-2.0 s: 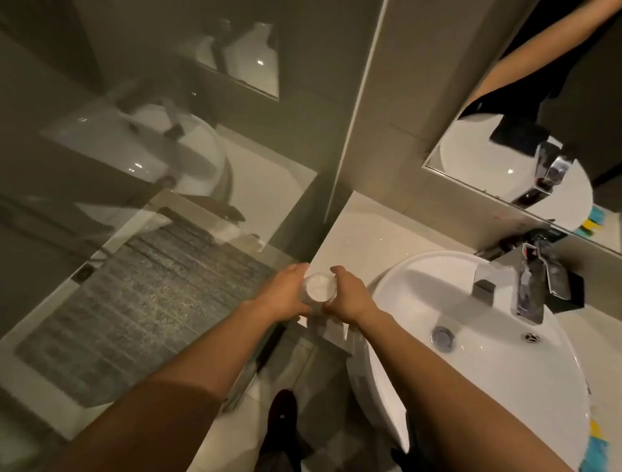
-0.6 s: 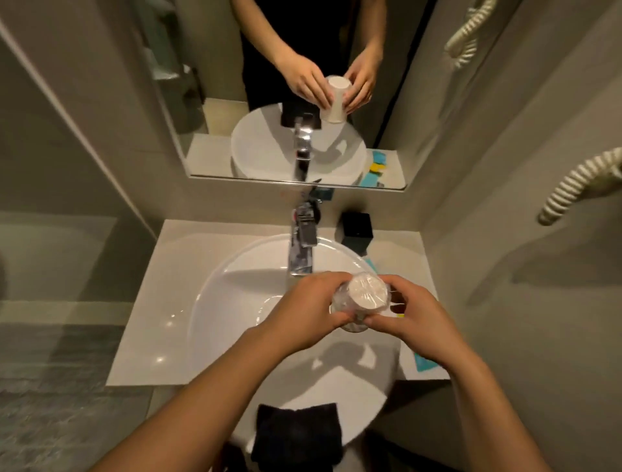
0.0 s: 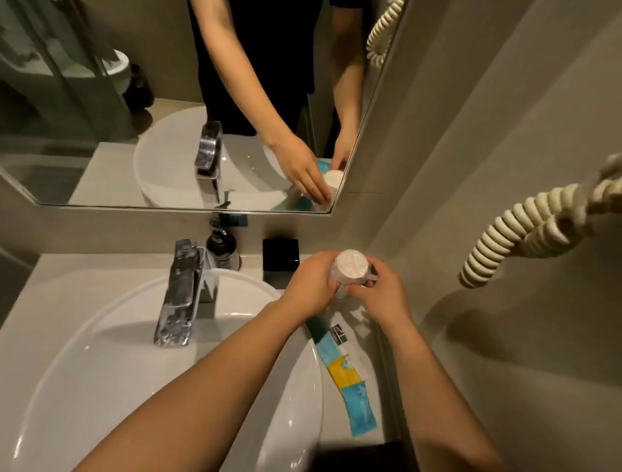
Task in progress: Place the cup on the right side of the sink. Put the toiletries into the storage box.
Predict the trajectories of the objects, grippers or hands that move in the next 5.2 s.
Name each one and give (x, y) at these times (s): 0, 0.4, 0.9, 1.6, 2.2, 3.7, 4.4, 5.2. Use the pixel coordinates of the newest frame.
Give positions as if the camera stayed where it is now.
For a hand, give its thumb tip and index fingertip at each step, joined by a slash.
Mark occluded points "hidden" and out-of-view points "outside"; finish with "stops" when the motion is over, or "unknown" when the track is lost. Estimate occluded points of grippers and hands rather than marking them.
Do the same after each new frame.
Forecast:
plastic-wrapped white cup: (350, 271) (357, 254) (343, 259) stops
long teal toiletry packet: (324, 341) (324, 341) (324, 341) (312, 319) (329, 308) (273, 236) stops
white toiletry packet with black logo: (339, 336) (339, 336) (339, 336) hidden hidden hidden (333, 327) (331, 231)
left hand: (344, 280)/(344, 256) (346, 265)/(347, 253) (334, 273)/(328, 247) (267, 299)/(233, 275) stops
right hand: (344, 292)/(353, 263) (351, 275)/(358, 257) (356, 287)/(365, 272) (314, 335)/(326, 327) (330, 310)/(328, 308) (276, 250)/(277, 246) (338, 306)/(340, 303) (331, 243)/(329, 246)

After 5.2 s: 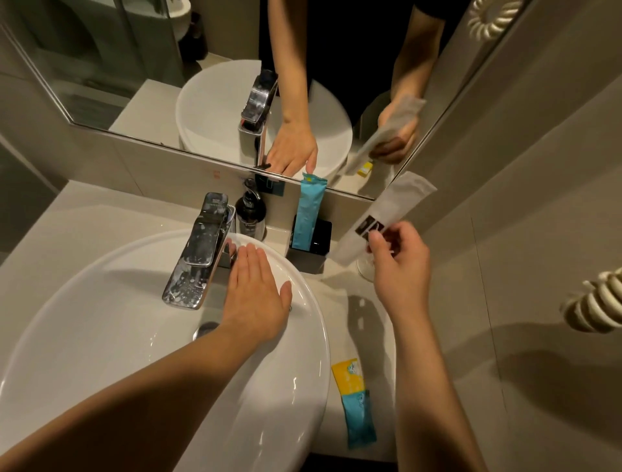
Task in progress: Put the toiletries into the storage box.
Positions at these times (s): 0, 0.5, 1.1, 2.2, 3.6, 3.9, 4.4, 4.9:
white toiletry packet with black logo: (379, 220) (328, 216) (324, 224) stops
small yellow sachet: (348, 377) (348, 377) (348, 377) (346, 271) (301, 241) (306, 242) stops
small teal sachet: (359, 418) (359, 418) (359, 418) (359, 418) (359, 418) (359, 418) (357, 420) (352, 323)
right hand: (376, 233)/(374, 237) (331, 225)/(330, 233) (345, 245)/(343, 241) (358, 280)/(356, 284) (317, 239)/(312, 236) (330, 240)/(325, 237) (357, 411)/(360, 387) (375, 315)/(370, 319)

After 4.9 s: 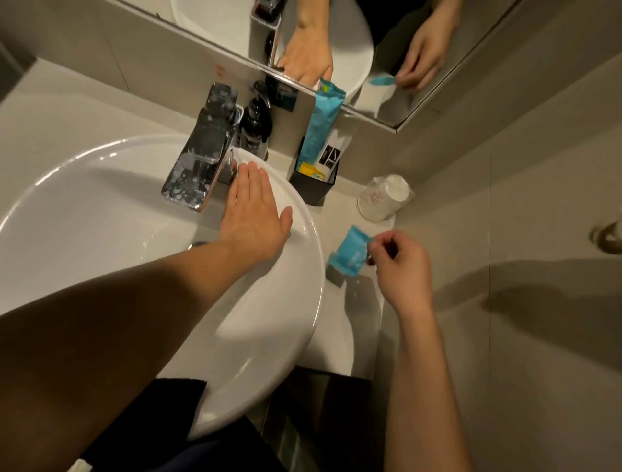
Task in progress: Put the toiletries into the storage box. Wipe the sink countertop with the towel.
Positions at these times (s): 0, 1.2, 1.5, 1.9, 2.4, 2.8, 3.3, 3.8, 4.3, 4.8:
small teal sachet: (351, 251) (310, 171) (311, 173) (311, 173) (311, 173) (311, 173) (311, 173) (311, 173) hidden hidden
dark towel: (160, 414) (160, 414) (160, 414) (160, 414) (152, 404) (110, 386) outside outside (61, 98) (71, 100)
left hand: (287, 206)/(257, 169) (289, 202)/(259, 165) (264, 221)/(251, 182) (135, 349)/(142, 321) (107, 398)/(97, 375) (44, 374)/(38, 363) outside outside (4, 87)/outside (81, 135)/(98, 90)
right hand: (375, 246)/(370, 248) (331, 165)/(326, 165) (295, 195)/(284, 198) (183, 332)/(187, 342) (162, 408)/(189, 393) (108, 365)/(135, 364) outside (9, 84)/outside (98, 112)/(99, 98) (108, 135)/(128, 116)

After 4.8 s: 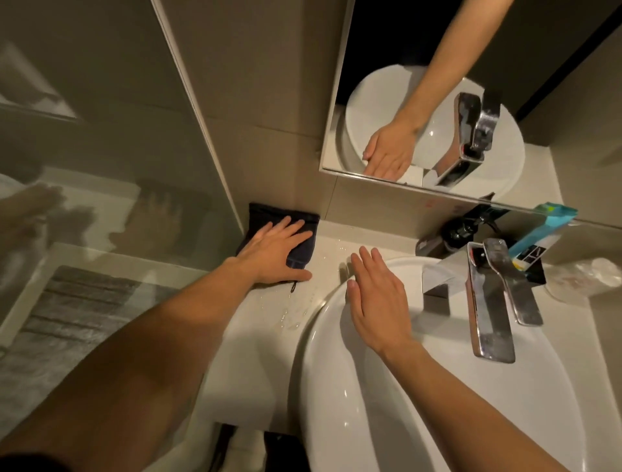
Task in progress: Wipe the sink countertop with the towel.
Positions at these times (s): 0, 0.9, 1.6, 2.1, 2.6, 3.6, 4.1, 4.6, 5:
dark towel: (284, 238) (271, 269) (246, 387) (267, 417) (324, 216) (296, 302) (271, 392) (263, 396) (332, 219)
left hand: (311, 273)/(309, 230) (278, 284)/(283, 267) (251, 424)/(262, 399) (230, 405)/(253, 411) (322, 205)/(331, 210) (304, 310)/(300, 326) (276, 424)/(273, 445) (222, 402)/(247, 390) (341, 222)/(340, 215)
right hand: (354, 279)/(355, 256) (356, 281)/(355, 263) (356, 284)/(357, 261) (356, 306)/(375, 274) (354, 304)/(379, 273) (356, 303)/(381, 274) (356, 304)/(382, 275) (355, 308)/(380, 279) (354, 302)/(378, 271)

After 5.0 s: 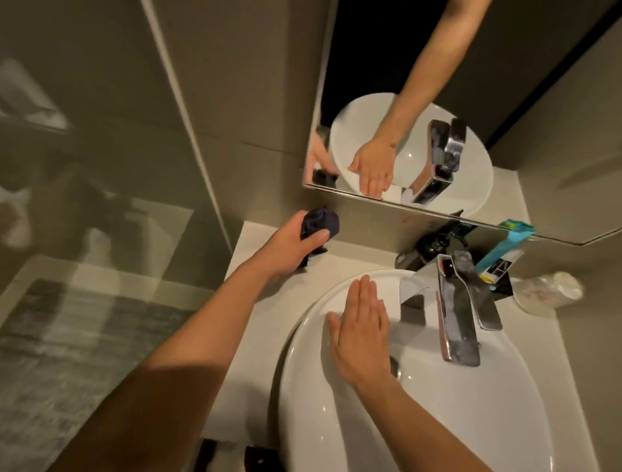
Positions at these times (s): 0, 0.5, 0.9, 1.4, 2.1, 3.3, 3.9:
dark towel: (318, 231) (348, 263) (312, 283) (269, 352) (264, 471) outside outside
left hand: (325, 233)/(324, 226) (353, 272)/(361, 270) (323, 286)/(329, 285) (275, 356)/(285, 350) (261, 471)/(264, 446) outside outside
right hand: (336, 310)/(359, 281) (337, 310)/(361, 279) (339, 310)/(362, 282) (339, 312)/(363, 284) (295, 429)/(297, 384) outside outside

